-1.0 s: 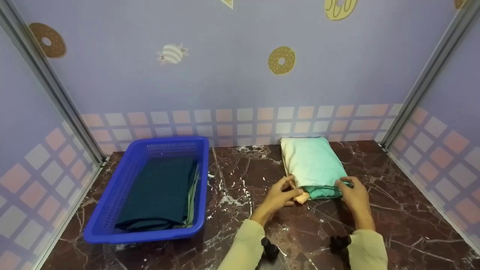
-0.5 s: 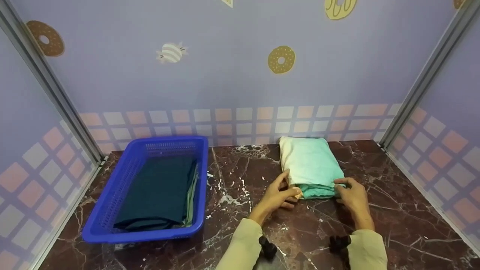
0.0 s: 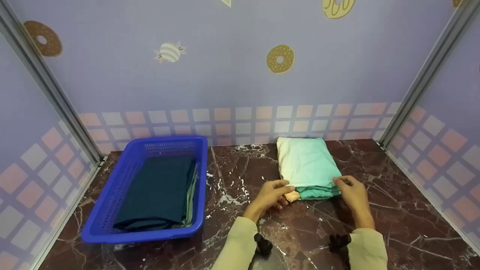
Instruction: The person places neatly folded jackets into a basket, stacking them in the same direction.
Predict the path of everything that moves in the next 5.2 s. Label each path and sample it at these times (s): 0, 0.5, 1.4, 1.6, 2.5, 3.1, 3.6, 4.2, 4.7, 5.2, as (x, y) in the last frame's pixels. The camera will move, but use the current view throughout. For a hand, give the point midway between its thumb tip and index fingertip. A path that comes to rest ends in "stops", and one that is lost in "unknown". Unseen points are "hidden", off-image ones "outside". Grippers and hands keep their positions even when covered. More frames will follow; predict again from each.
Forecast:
folded mint, white and peach jacket: (308, 167) (300, 182) (294, 189) (294, 190) (292, 196) (291, 190) (291, 185) (287, 180) (282, 176) (275, 176)
left hand: (290, 182) (274, 197) (267, 177) (267, 176) (264, 176) (262, 172) (261, 166) (257, 162) (252, 159) (244, 156)
right hand: (331, 176) (327, 173) (313, 173) (311, 173) (308, 175) (307, 169) (309, 164) (307, 160) (303, 157) (297, 156)

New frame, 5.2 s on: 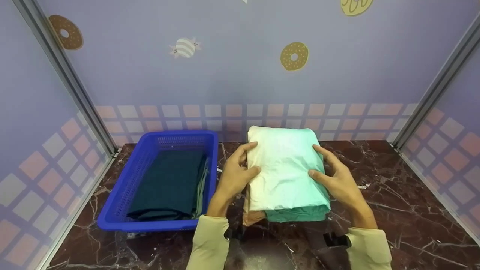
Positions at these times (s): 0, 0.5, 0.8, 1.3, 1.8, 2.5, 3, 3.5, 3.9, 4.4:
folded mint, white and peach jacket: (287, 173) (280, 171) (276, 171) (260, 171) (246, 166) (222, 166) (203, 165) (185, 169) (174, 169) (167, 174)
left hand: (256, 153) (249, 150) (247, 148) (230, 148) (216, 144) (190, 144) (170, 143) (155, 146) (144, 146) (139, 152)
right hand: (308, 155) (303, 154) (301, 154) (284, 154) (272, 148) (245, 145) (228, 144) (211, 148) (201, 150) (191, 157)

